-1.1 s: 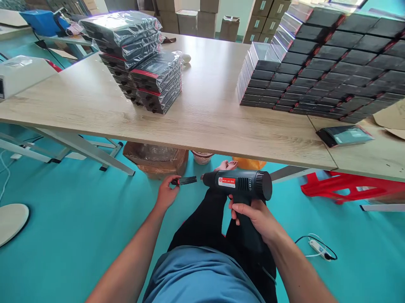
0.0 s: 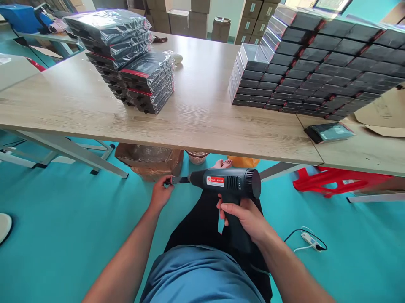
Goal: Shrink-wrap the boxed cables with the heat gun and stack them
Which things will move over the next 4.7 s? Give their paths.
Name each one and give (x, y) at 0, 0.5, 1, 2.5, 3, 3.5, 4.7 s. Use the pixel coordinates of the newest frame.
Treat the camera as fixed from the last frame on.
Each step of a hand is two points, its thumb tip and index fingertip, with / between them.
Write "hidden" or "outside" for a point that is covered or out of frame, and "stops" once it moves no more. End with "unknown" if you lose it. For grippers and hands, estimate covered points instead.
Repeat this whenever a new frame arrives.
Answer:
black heat gun: (229, 183) (235, 182) (212, 208) (220, 179) (206, 197) (225, 188) (222, 210)
black and red cable box: (178, 180) (180, 185) (173, 188) (175, 197) (162, 189) hidden (164, 196)
left hand: (173, 187)/(176, 179) (173, 187)/(177, 182) (168, 182)/(174, 178) (173, 184)/(183, 187) (156, 183)/(164, 177) unknown
right hand: (225, 203)/(221, 198) (220, 201)/(218, 197) (208, 235)/(211, 236) (215, 198)/(214, 195) (206, 220)/(204, 216) (216, 212)/(214, 207) (226, 235)/(221, 229)

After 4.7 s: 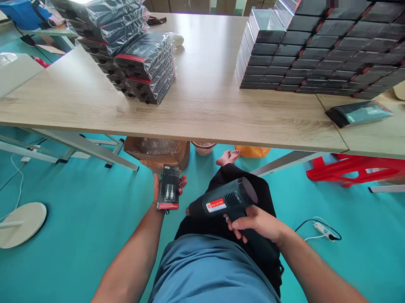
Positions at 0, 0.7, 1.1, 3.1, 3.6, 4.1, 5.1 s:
black heat gun: (228, 200) (250, 187) (248, 185) hidden hidden (254, 186) (250, 177)
black and red cable box: (169, 188) (174, 131) (180, 67) (268, 10) stops
black and red cable box: (146, 48) (146, 48) (146, 48) (146, 48) (163, 52) (179, 165) (198, 185)
right hand: (232, 225)/(227, 219) (253, 202)/(246, 202) (243, 169)/(238, 165) unknown

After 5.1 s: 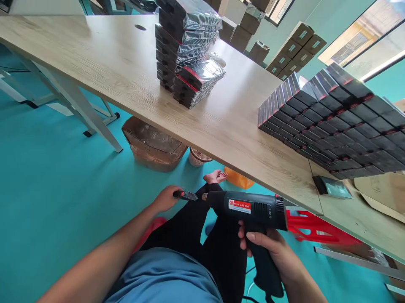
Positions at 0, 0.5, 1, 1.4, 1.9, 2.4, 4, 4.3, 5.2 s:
black heat gun: (251, 210) (227, 203) (231, 202) (240, 226) (240, 224) (234, 233) (227, 193) (238, 222) (250, 215)
black and red cable box: (186, 195) (181, 197) (179, 194) (176, 191) (172, 188) (179, 185) (177, 195) (174, 181) (186, 194)
right hand: (247, 231)/(240, 223) (222, 223)/(219, 219) (224, 220)/(221, 216) (238, 249)/(228, 240) (237, 251)/(226, 241) (230, 261)/(223, 251) (214, 212)/(213, 212) (234, 243)/(224, 234) (243, 228)/(235, 220)

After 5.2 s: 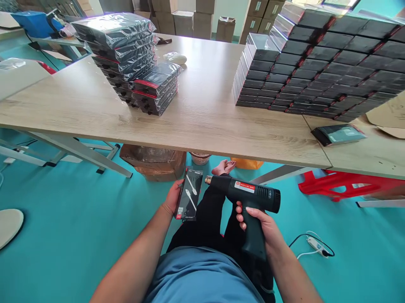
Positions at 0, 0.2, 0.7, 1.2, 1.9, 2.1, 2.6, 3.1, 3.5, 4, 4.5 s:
black heat gun: (250, 194) (249, 191) (238, 190) (243, 185) (226, 189) (229, 189) (219, 218) (228, 192) (237, 166) (227, 210) (225, 212)
black and red cable box: (189, 194) (188, 195) (188, 192) (187, 195) (185, 195) (184, 191) (182, 189) (185, 193) (186, 191) (181, 187) (176, 182)
left hand: (185, 180)/(198, 184) (186, 180)/(198, 187) (181, 178)/(191, 180) (184, 182)/(194, 184) (181, 179)/(192, 181) (177, 177)/(189, 179) (174, 175)/(189, 175) (179, 175)/(189, 177) (179, 176)/(192, 179) (173, 174)/(186, 175) (165, 172)/(177, 170)
right hand: (245, 209)/(238, 204) (244, 206)/(238, 201) (226, 214)/(221, 207) (238, 203)/(231, 197) (219, 218)/(217, 215) (219, 220)/(218, 222) (224, 238)/(225, 237) (223, 229)/(223, 227) (228, 192)/(226, 189) (231, 238)/(232, 237) (223, 242)/(223, 241)

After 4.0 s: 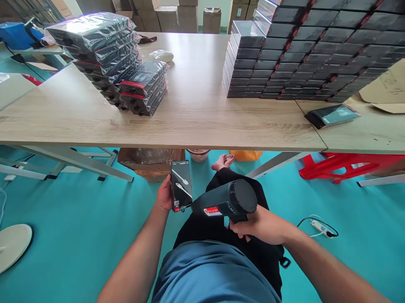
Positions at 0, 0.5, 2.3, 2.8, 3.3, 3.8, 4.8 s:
black heat gun: (227, 202) (225, 204) (233, 181) (243, 191) (235, 197) (237, 196) (226, 173)
black and red cable box: (182, 185) (176, 180) (174, 182) (171, 181) (172, 180) (177, 183) (179, 192)
left hand: (172, 174)/(185, 173) (163, 172)/(176, 169) (164, 179)/(169, 173) (167, 183)/(167, 175) (169, 183)/(169, 181) (173, 186)/(173, 185) (175, 193)/(179, 186)
right hand: (233, 228)/(233, 227) (225, 233)/(225, 232) (225, 201)/(221, 195) (241, 213)/(234, 207) (231, 221)/(227, 217) (232, 220)/(226, 214) (220, 199)/(216, 195)

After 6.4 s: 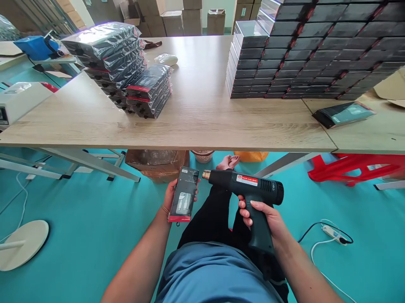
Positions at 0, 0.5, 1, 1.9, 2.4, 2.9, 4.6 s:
black heat gun: (252, 187) (250, 185) (241, 187) (225, 185) (207, 213) (222, 209) (222, 188)
black and red cable box: (184, 195) (184, 197) (185, 192) (186, 190) (188, 187) (181, 188) hidden
left hand: (180, 179)/(196, 179) (182, 181)/(198, 182) (179, 177)/(193, 178) (181, 178)/(192, 179) (180, 178)/(192, 179) (172, 177)/(188, 176) unknown
right hand: (250, 202)/(242, 197) (246, 200)/(239, 195) (231, 207)/(227, 203) (219, 219)/(219, 220) (220, 236)/(220, 236) (225, 234)/(225, 235) (214, 218)/(214, 219)

